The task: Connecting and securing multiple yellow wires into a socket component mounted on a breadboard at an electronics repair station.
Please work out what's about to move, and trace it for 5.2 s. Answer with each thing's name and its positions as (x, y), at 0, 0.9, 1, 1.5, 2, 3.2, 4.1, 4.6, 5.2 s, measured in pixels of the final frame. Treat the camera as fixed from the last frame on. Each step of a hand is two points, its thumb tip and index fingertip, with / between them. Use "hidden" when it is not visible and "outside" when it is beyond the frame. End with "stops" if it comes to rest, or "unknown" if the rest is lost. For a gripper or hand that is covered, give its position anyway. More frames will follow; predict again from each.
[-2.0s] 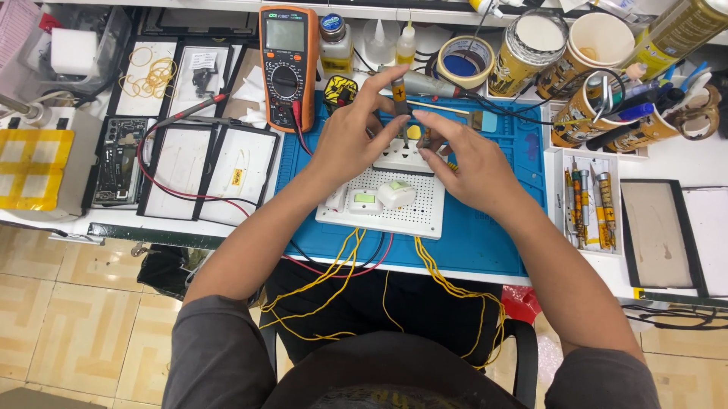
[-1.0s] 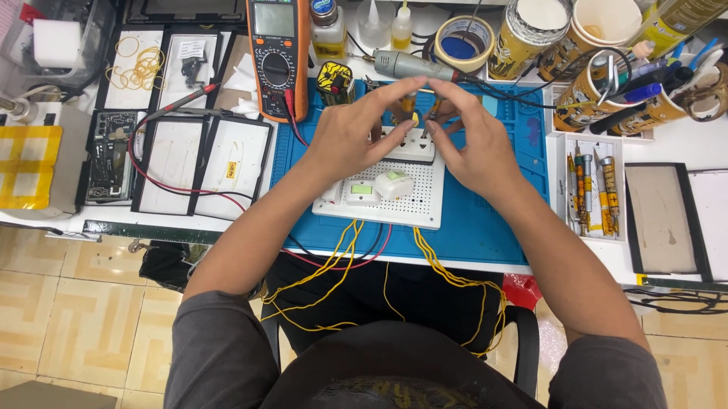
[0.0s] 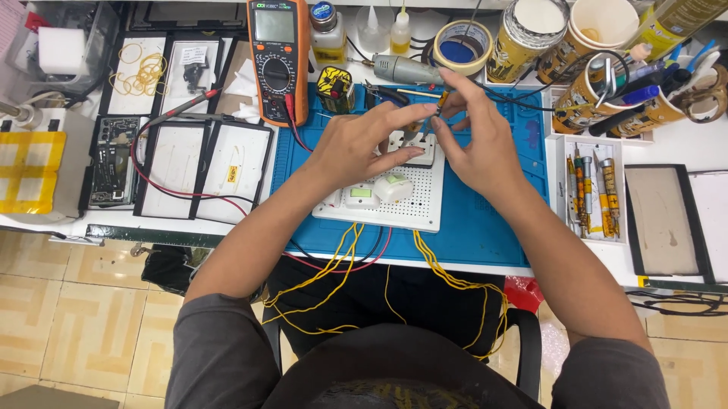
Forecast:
thick silver screwdriver with yellow tape: (409, 132) (388, 109) (386, 106) (390, 110) (411, 120) (407, 115) (388, 103) (379, 94) (377, 90)
slim screwdriver with yellow tape: (439, 109) (433, 115) (434, 114) (433, 114) (431, 117) (430, 115) (429, 111) (415, 114) (406, 107)
left hand: (421, 151)/(427, 110) (387, 102)/(388, 75) (381, 96)/(386, 75) (391, 109)/(390, 73) (418, 144)/(424, 93) (413, 134)/(420, 85) (395, 106)/(389, 76) (390, 95)/(385, 61) (384, 91)/(380, 57)
right hand: (434, 122)/(444, 73) (427, 129)/(435, 82) (428, 129)/(435, 81) (432, 127)/(435, 76) (429, 132)/(431, 81) (429, 132)/(431, 80) (421, 123)/(448, 77) (406, 127)/(420, 82) (399, 118)/(403, 68)

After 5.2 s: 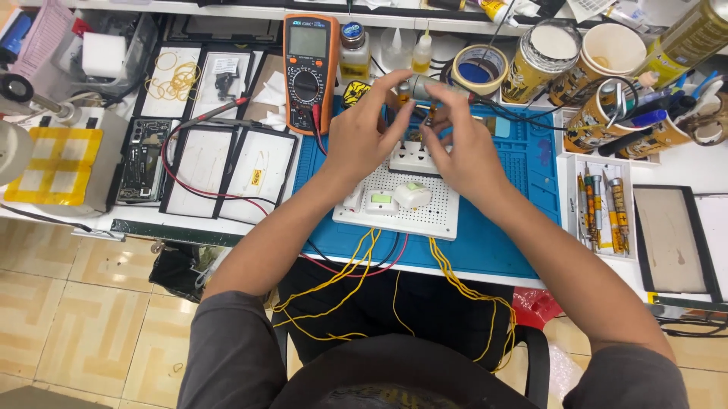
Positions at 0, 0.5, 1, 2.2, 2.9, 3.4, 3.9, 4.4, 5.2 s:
thick silver screwdriver with yellow tape: (404, 105) (418, 122) (420, 123) (418, 118) (399, 106) (400, 105) (399, 105) (414, 115) (403, 115)
left hand: (411, 105)/(409, 74) (426, 125)/(436, 99) (427, 129)/(439, 99) (423, 123)/(433, 91) (409, 107)/(403, 63) (410, 108)/(404, 63) (410, 108)/(404, 63) (421, 124)/(428, 84) (415, 117)/(420, 86)
right hand: (421, 131)/(429, 86) (432, 137)/(446, 94) (436, 135)/(453, 88) (426, 144)/(441, 96) stops

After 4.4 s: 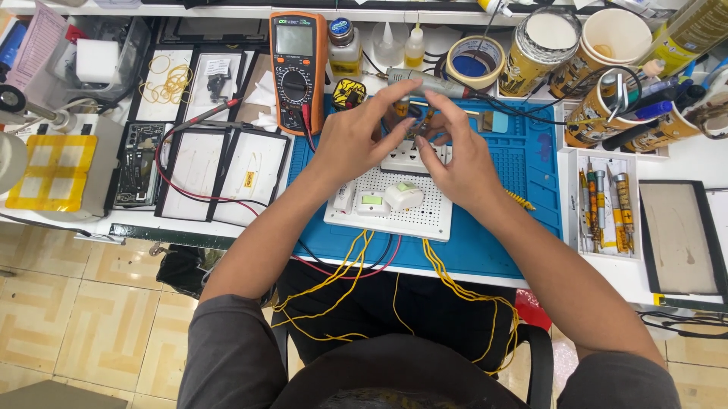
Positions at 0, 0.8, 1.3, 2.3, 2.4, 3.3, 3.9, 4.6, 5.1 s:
thick silver screwdriver with yellow tape: (400, 114) (389, 113) (385, 116) (409, 133) (396, 121) (399, 123) (386, 111) (398, 126) (384, 120)
slim screwdriver with yellow tape: (423, 125) (424, 126) (426, 126) (425, 130) (424, 129) (421, 129) (420, 130) (421, 132) (463, 101)
left hand: (409, 122)/(414, 81) (402, 115)/(404, 83) (401, 114)/(396, 85) (417, 138)/(424, 111) (408, 125)/(411, 97) (409, 129)/(413, 102) (400, 112)/(393, 83) (408, 132)/(410, 106) (397, 116)/(388, 89)
right hand: (417, 142)/(430, 92) (416, 143)/(428, 95) (418, 140)/(431, 94) (425, 140)/(433, 96) (422, 141)/(430, 98) (421, 140)/(426, 98) (416, 144)/(423, 101) (420, 142)/(420, 103) (452, 114)/(479, 62)

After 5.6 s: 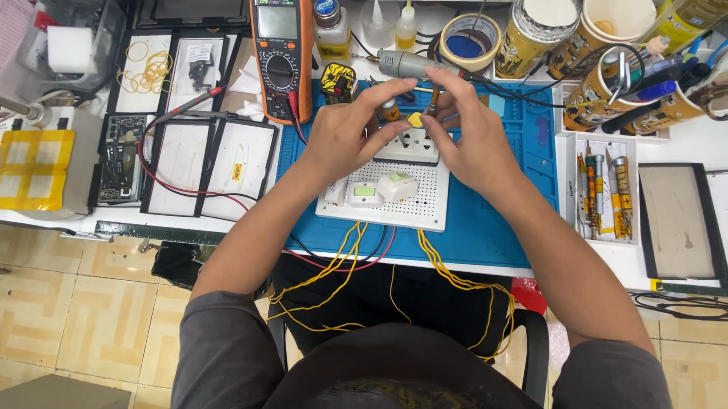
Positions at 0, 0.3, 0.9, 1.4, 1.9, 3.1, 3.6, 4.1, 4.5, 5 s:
thick silver screwdriver with yellow tape: (394, 117) (398, 115) (404, 120) (402, 117) (400, 109) (405, 114) (407, 128) (389, 103) (399, 113) (397, 105)
left hand: (407, 126)/(406, 84) (409, 126)/(413, 78) (415, 137)/(416, 97) (414, 133)/(414, 89) (408, 120)/(410, 74) (415, 127)/(417, 85) (417, 139)/(423, 102) (400, 108)/(391, 68) (406, 121)/(407, 78) (403, 115)/(400, 65)
right hand: (423, 122)/(429, 70) (425, 118)/(436, 65) (426, 115)/(439, 65) (424, 118)/(427, 75) (426, 118)/(427, 74) (429, 116)/(443, 62) (428, 117)/(440, 64) (429, 118)/(444, 65) (421, 128)/(420, 84) (421, 128)/(421, 83)

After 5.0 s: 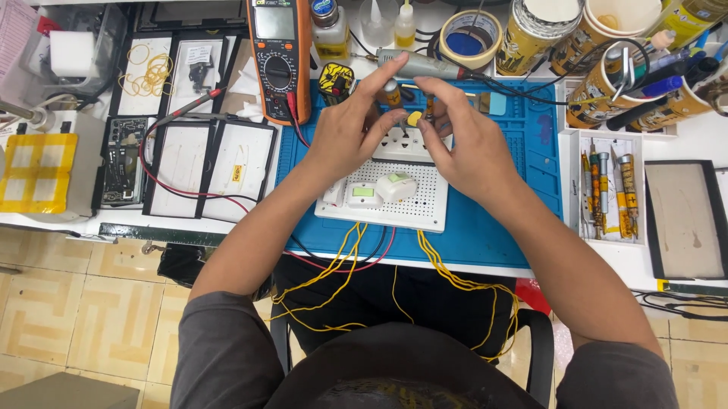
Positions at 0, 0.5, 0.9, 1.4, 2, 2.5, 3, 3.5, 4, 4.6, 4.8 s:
thick silver screwdriver with yellow tape: (396, 105) (397, 105) (393, 94) (394, 95) (378, 90) (390, 102) (373, 92) (406, 96) (405, 107) stops
slim screwdriver with yellow tape: (429, 110) (426, 111) (447, 99) (435, 107) (431, 111) (425, 121) (421, 124) (433, 107) (438, 109) (411, 128) (411, 128)
left hand: (402, 114)/(398, 64) (403, 116)/(398, 69) (401, 106)/(388, 48) (402, 107)/(386, 47) (390, 100)/(368, 47) (397, 112)/(400, 70) (389, 94)/(378, 51) (403, 115)/(403, 65) (385, 94)/(362, 38) outside outside
right hand: (421, 127)/(420, 82) (419, 130)/(418, 82) (437, 107)/(455, 60) (426, 117)/(432, 72) (423, 124)/(427, 78) (414, 134)/(412, 97) (415, 132)/(405, 101) (423, 119)/(430, 72) (418, 123)/(440, 59) (466, 81)/(463, 55) (481, 20)/(468, 7)

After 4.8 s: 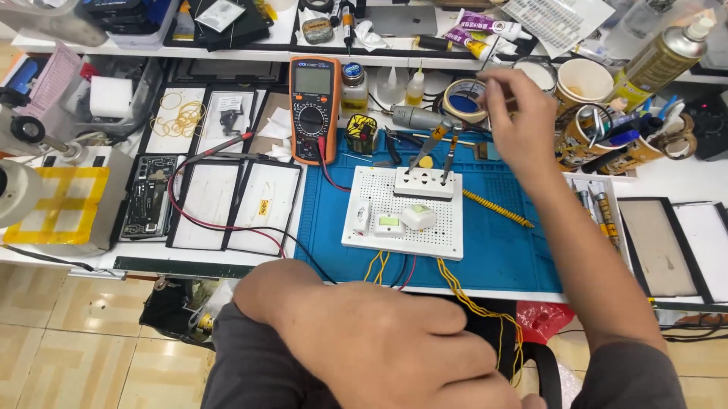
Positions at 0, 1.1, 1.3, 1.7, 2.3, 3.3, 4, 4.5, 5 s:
thick silver screwdriver with yellow tape: (430, 143) (430, 143) (430, 143) (430, 143) (430, 143) (407, 142) (422, 160) (418, 157) (413, 148)
left hand: (480, 395)/(522, 392) (516, 387)/(464, 383) (520, 397)/(477, 376) (515, 392)/(474, 380) (480, 374)/(438, 378) (425, 145)/(424, 120) (438, 168)/(445, 150) (433, 163)/(436, 144) (425, 146)/(425, 126)
right hand: (491, 85)/(480, 75) (397, 39)/outside (394, 42)/outside (394, 40)/outside (468, 90)/(450, 75) (448, 155)/(464, 117) (446, 159)/(453, 123) (445, 159)/(455, 119) (446, 162)/(459, 124)

